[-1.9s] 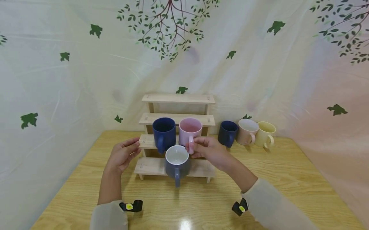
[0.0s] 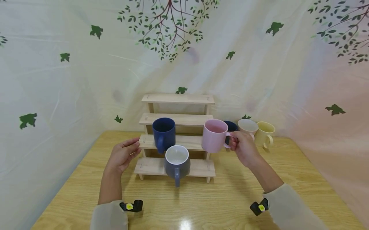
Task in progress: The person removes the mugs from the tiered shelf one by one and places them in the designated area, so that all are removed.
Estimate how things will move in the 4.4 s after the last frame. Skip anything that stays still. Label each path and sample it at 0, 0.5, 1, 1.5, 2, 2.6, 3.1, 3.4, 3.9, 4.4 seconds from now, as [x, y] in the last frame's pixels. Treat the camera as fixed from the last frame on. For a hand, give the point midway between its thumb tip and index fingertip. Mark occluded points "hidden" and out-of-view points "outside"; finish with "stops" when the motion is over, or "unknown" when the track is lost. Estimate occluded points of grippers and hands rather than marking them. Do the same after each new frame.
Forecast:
pink mug: [214, 135] [240, 137] [259, 145] [271, 151] [277, 155] stops
right hand: [233, 137] [257, 140] [275, 147] [285, 153] [290, 158] [283, 158] [279, 161] [279, 161] [283, 161] [286, 145]

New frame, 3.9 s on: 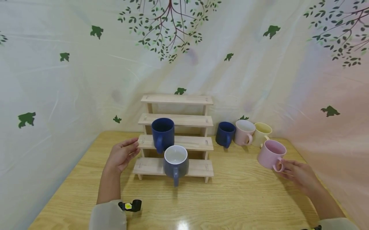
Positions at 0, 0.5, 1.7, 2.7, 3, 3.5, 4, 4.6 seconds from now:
right hand: [280, 162] [283, 146] [211, 146] [180, 140] [173, 140] [166, 146] [161, 151] [161, 150]

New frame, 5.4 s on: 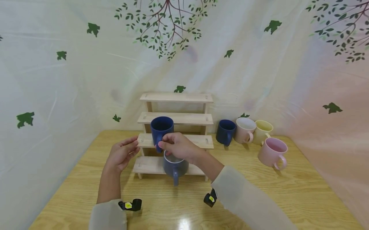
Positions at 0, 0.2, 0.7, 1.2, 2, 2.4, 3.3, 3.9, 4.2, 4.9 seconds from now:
navy blue mug: [163, 131] [162, 131] [162, 130] [159, 131] [152, 131] [160, 124] [200, 112] [228, 116] [238, 121] [247, 135]
right hand: [160, 145] [159, 144] [158, 140] [159, 138] [162, 137] [170, 130] [210, 120] [238, 125] [248, 130] [256, 143]

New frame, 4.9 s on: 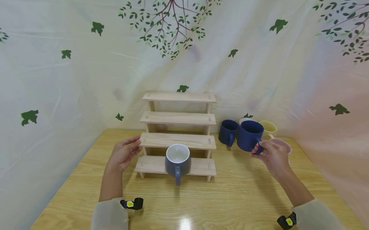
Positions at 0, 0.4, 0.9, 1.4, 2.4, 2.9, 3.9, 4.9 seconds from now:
navy blue mug: [250, 136] [249, 145] [249, 149] [250, 150] [253, 152] stops
right hand: [260, 144] [257, 151] [258, 154] [261, 156] [261, 162] [260, 162] [253, 146] [207, 163]

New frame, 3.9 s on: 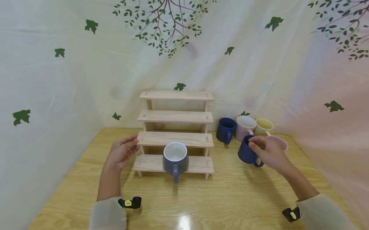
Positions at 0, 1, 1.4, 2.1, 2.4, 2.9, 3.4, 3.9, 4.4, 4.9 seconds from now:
gray mug with white interior: [175, 159] [175, 159] [175, 159] [175, 159] [175, 159] [176, 162] [176, 162] [178, 161] [182, 160] [193, 152]
right hand: [250, 143] [205, 161] [188, 172] [177, 177] [177, 178] [187, 173] [187, 173] [192, 169] [196, 165] [210, 160]

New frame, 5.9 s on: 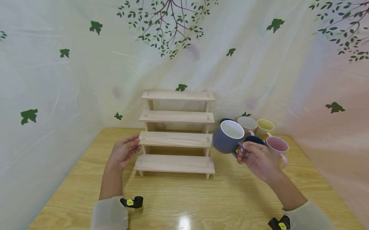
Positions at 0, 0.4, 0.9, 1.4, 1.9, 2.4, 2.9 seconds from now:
gray mug with white interior: [228, 137] [238, 136] [237, 146] [233, 153] stops
right hand: [244, 148] [249, 148] [247, 154] [242, 160] [240, 161] [238, 163] [236, 162]

